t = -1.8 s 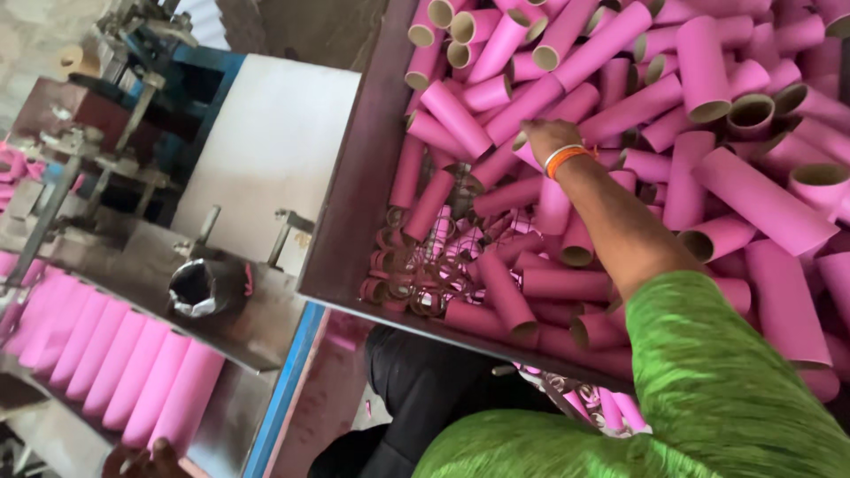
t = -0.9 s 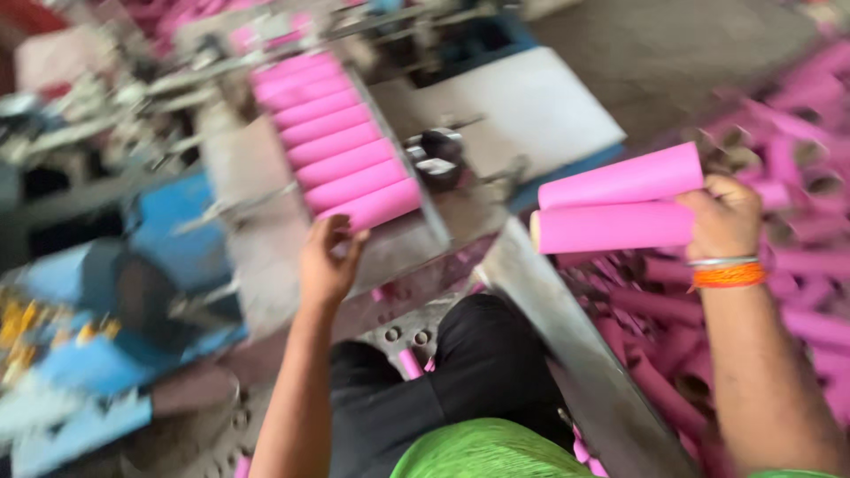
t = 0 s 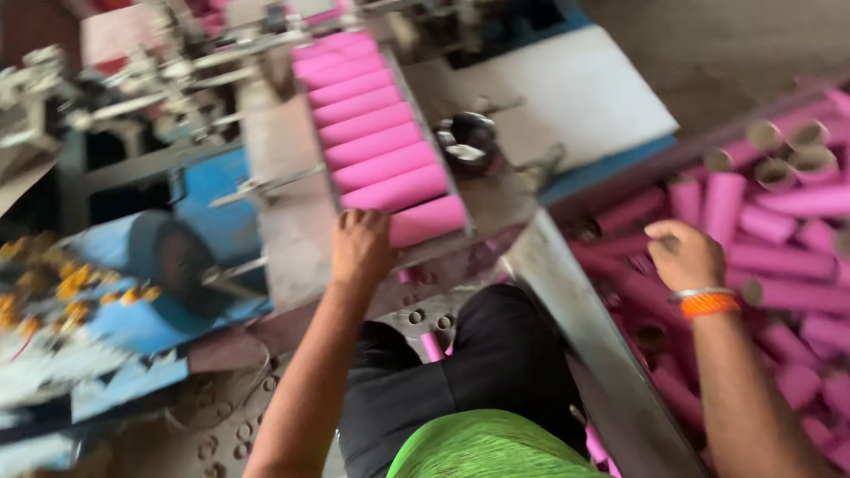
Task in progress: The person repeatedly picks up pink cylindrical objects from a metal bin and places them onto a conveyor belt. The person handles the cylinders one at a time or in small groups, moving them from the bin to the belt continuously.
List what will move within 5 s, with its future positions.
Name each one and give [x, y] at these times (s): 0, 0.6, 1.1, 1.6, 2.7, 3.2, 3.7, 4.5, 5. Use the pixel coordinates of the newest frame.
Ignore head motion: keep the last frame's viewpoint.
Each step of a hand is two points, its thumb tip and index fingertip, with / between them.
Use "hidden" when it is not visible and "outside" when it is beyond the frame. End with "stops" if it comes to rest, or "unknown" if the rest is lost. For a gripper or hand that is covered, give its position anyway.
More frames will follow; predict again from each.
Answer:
pair of pink cardboard tubes: [406, 206] [378, 198] [388, 174] [391, 180] [374, 132] stops
pair of pink cardboard tubes: hidden [661, 332] [620, 309] [697, 253] [404, 211] [386, 203] [372, 191] [396, 172] [386, 135]
pair of pink cardboard tubes: hidden hidden hidden hidden hidden [677, 329] [675, 322] [686, 284] [544, 194]
left hand: [397, 254]/[385, 218] [369, 213]/[353, 190] [379, 208]/[363, 192] [382, 221]/[359, 203] [366, 241]/[364, 222] [355, 217]/[341, 199] [341, 219]/[331, 209] [374, 216]/[357, 197] [388, 245]/[374, 225]
right hand: [655, 243]/[649, 232] [636, 342]/[644, 309] [563, 314]/[566, 309] [757, 255]/[748, 247] [595, 231]/[586, 221] [691, 341]/[711, 334] [707, 347]/[724, 329] [710, 294]/[697, 284] [597, 186]/[596, 166]

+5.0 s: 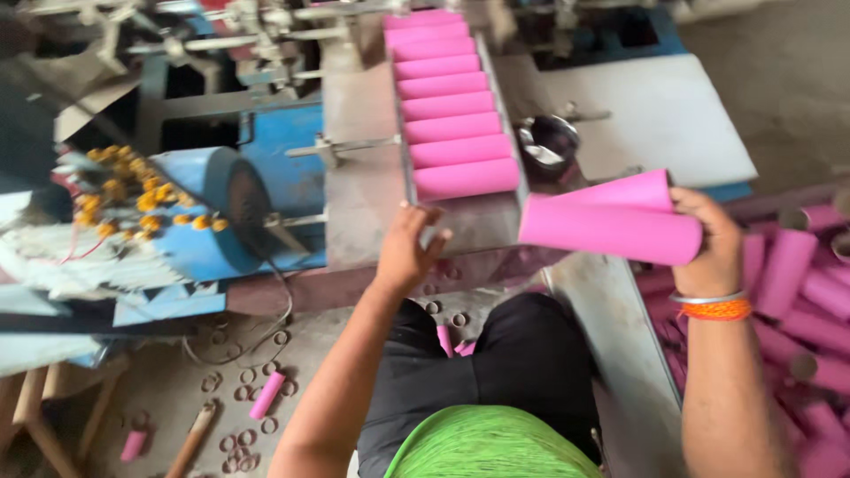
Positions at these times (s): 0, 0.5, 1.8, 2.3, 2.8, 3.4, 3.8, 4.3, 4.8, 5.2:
pair of pink cardboard tubes: [611, 216] [571, 184] [425, 163] [448, 156] [448, 169] [442, 114] stops
pair of pink cardboard tubes: hidden hidden hidden [638, 364] [735, 383] [469, 187] [455, 185] [422, 178] [442, 149] [451, 161]
pair of pink cardboard tubes: hidden hidden hidden hidden hidden hidden hidden outside [680, 435] [763, 370]
left hand: [447, 234]/[437, 213] [460, 238]/[432, 186] [418, 205]/[406, 179] [441, 192]/[429, 169] [429, 198]/[424, 174] [453, 235]/[444, 191] [438, 229]/[432, 190] [406, 200]/[395, 169] [419, 192]/[406, 167] [438, 197]/[421, 170]
right hand: [670, 219]/[674, 199] [624, 187]/[622, 167] [753, 420]/[763, 392] [612, 341]/[605, 325] [781, 355]/[774, 339] [514, 163]/[516, 148] [657, 236]/[667, 227] [721, 449]/[732, 425] [659, 417]/[658, 410] [828, 364]/outside

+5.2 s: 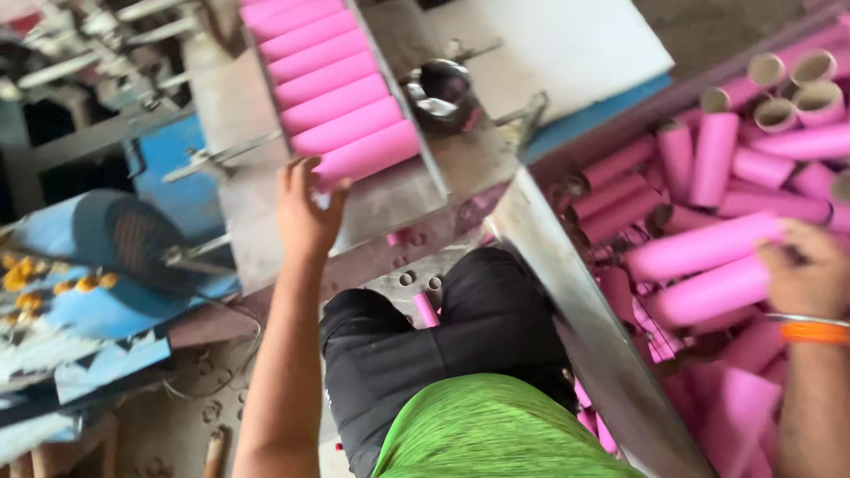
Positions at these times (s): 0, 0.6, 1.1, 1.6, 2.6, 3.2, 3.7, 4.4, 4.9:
pair of pink cardboard tubes: [355, 139] [347, 95] [347, 95] [347, 95] [347, 95] [347, 95] [347, 95] hidden hidden
pair of pink cardboard tubes: [704, 270] [448, 145] [372, 176] [376, 161] [365, 132] [366, 138] [349, 90] stops
pair of pink cardboard tubes: hidden hidden hidden hidden [601, 242] [721, 154] [456, 143] [373, 158] [375, 157]
left hand: [345, 184]/[317, 160] [342, 224]/[312, 189] [358, 221]/[352, 181] [353, 212]/[346, 171] [357, 184]/[327, 154] [338, 187]/[325, 164] [374, 208]/[355, 177] [379, 203]/[363, 163] [365, 168]/[340, 145]
right hand: [761, 249]/[779, 235] [494, 107]/[499, 89] [411, 144]/[420, 123] [689, 238]/[700, 232] [579, 245]/[573, 226] [772, 155]/[768, 144] [501, 131]/[492, 114] [656, 207]/[653, 199] [616, 281]/[606, 252]

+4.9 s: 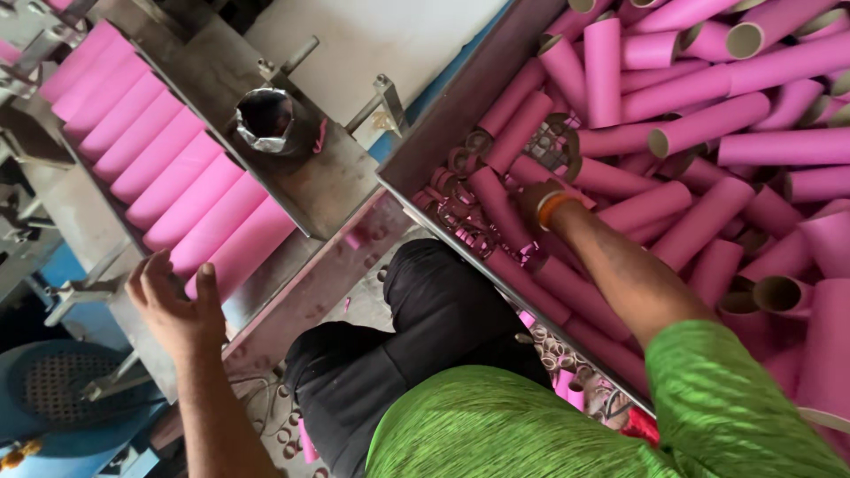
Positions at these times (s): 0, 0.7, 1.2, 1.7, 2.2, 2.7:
pair of pink cardboard tubes: [232, 236] [210, 213] [191, 194] stops
pair of pink cardboard tubes: [522, 197] [562, 192] [534, 89] [230, 248] [245, 226] [220, 229]
left hand: [209, 265]/[170, 258] [211, 268]/[169, 258] [217, 291]/[179, 277] [239, 319]/[179, 301] [254, 284]/[208, 251] [191, 274]/[150, 265]
right hand: [533, 229]/[515, 204] [608, 201]/[605, 200] [609, 72]/[608, 49] [274, 191]/[247, 175] [522, 145]/[521, 132] [583, 207]/[580, 183]

